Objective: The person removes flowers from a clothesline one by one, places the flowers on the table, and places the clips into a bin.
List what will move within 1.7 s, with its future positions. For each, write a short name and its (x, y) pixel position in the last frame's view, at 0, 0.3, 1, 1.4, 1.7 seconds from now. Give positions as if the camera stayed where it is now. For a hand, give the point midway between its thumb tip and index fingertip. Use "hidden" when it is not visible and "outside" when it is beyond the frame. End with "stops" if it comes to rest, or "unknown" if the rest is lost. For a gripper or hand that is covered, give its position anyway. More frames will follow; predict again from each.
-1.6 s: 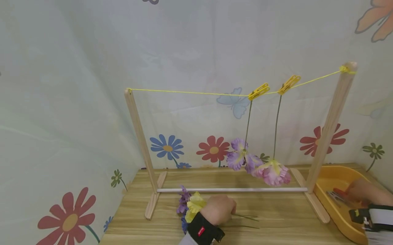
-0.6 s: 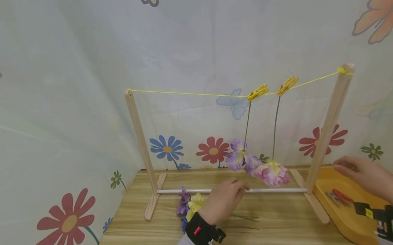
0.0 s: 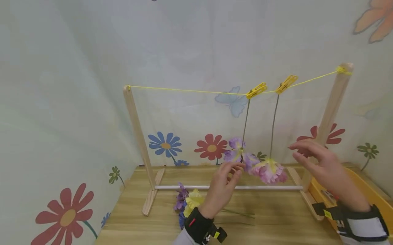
left hand: (244, 167) (240, 155) (239, 136) (241, 130) (241, 127)
right hand: (290, 152) (284, 150) (275, 122) (270, 103) (265, 96)

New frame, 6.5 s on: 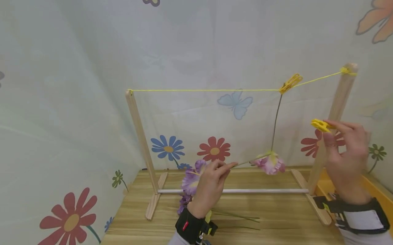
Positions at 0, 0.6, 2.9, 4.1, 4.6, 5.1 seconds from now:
light purple iris flower: (195, 177) (195, 176) (191, 195) (206, 180) stops
yellow clothespin: (322, 126) (359, 130) hidden (355, 197) stops
left hand: (236, 166) (236, 171) (229, 209) (231, 208) (233, 206) (245, 185)
right hand: (324, 125) (365, 131) unknown

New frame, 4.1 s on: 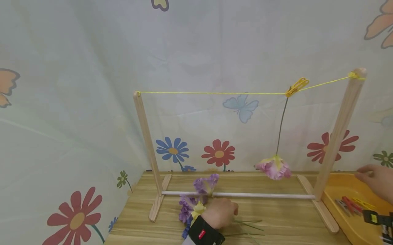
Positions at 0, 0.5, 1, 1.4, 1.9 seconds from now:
left hand: (236, 212) (237, 210) (249, 188) (260, 152) (269, 137)

